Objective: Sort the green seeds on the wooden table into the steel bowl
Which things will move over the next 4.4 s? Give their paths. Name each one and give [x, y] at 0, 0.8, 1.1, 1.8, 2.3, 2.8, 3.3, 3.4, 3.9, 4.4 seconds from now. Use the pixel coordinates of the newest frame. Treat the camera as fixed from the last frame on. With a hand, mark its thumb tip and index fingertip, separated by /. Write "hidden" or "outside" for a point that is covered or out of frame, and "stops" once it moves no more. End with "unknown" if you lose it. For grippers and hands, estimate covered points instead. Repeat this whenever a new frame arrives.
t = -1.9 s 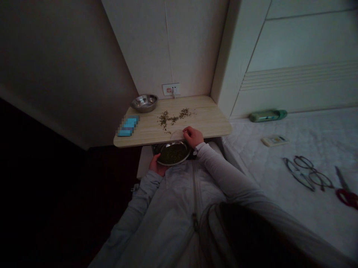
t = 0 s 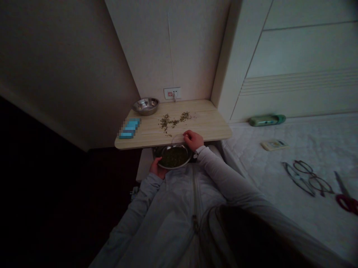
clear plastic scoop: [178, 139] [177, 128] [177, 130] [175, 133] [175, 131] [173, 130] [173, 131] stops
right hand: [185, 137]/[184, 136] [184, 126]/[182, 127] [183, 128]/[181, 128] [182, 129]/[180, 129] [183, 129]/[180, 128] [180, 127]/[178, 126] [179, 129]/[177, 127] [178, 129]/[176, 126] [177, 131]/[174, 129] [178, 131]/[175, 129]

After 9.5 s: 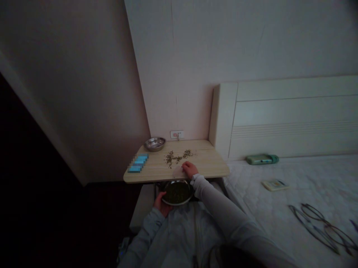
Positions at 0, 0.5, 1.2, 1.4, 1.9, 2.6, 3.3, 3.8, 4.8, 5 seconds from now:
steel bowl of green seeds: [177, 192] [177, 193] [177, 193] [177, 192] [177, 192] [178, 193] [180, 196] [184, 199] stops
clear plastic scoop: [177, 170] [177, 171] [177, 171] [177, 171] [176, 169] [190, 163] [202, 157] stops
left hand: [168, 192]/[172, 190] [168, 193]/[171, 190] [168, 192]/[172, 190] [168, 192]/[172, 190] [168, 192]/[171, 190] [168, 193]/[172, 191] [171, 198]/[174, 192] [172, 204]/[177, 195] unknown
right hand: [183, 166]/[182, 169] [183, 166]/[182, 168] [183, 166]/[182, 168] [183, 167]/[182, 169] [182, 167]/[180, 166] [196, 164]/[195, 163] [207, 157]/[207, 157] stops

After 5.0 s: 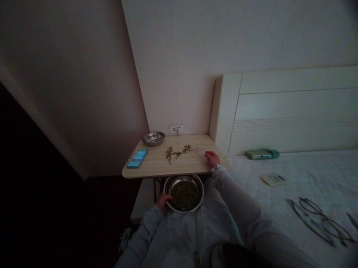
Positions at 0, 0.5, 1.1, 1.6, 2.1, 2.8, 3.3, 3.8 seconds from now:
left hand: [174, 199]/[175, 188] [172, 189]/[176, 186] [172, 196]/[175, 190] [172, 196]/[174, 191] [172, 195]/[176, 190] stops

